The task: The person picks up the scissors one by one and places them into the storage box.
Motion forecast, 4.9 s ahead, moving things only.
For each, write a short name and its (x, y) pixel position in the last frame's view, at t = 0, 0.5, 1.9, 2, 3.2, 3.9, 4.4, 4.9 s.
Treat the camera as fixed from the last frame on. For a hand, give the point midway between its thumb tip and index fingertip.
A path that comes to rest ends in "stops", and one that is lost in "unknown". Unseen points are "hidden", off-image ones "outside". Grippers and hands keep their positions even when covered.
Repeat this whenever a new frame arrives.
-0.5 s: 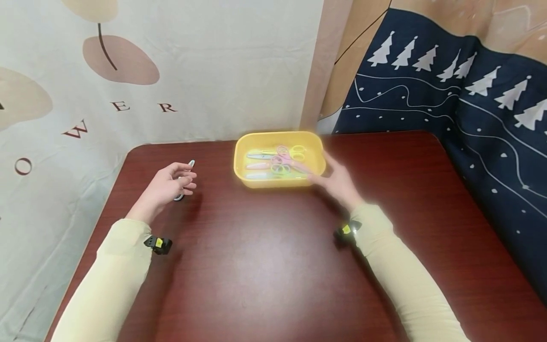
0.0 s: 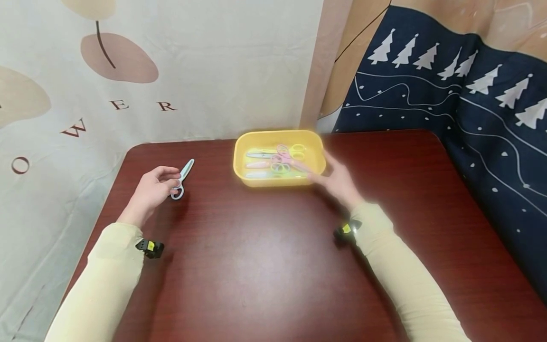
light blue scissors: (180, 180) (180, 180) (179, 181) (179, 181) (180, 182) (181, 178) (186, 173) (190, 168)
left hand: (170, 175) (163, 177) (165, 189) (165, 190) (163, 186) (164, 179) (170, 174) (173, 169)

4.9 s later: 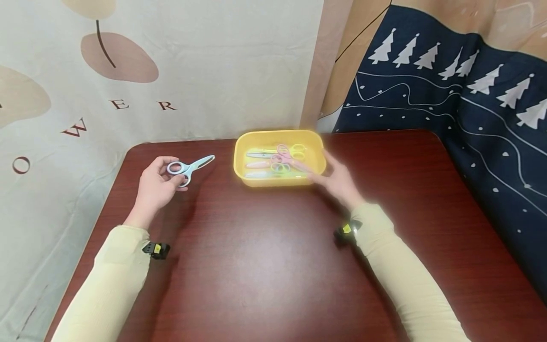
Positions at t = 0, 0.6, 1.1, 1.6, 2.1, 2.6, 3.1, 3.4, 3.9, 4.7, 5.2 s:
light blue scissors: (190, 168) (197, 162) (204, 156) (213, 151) (224, 146) (238, 142) (250, 141) (256, 141) (267, 141) (279, 143) (283, 147)
left hand: (173, 169) (180, 162) (187, 156) (196, 150) (207, 144) (221, 139) (235, 138) (240, 138) (251, 136) (264, 138) (268, 141)

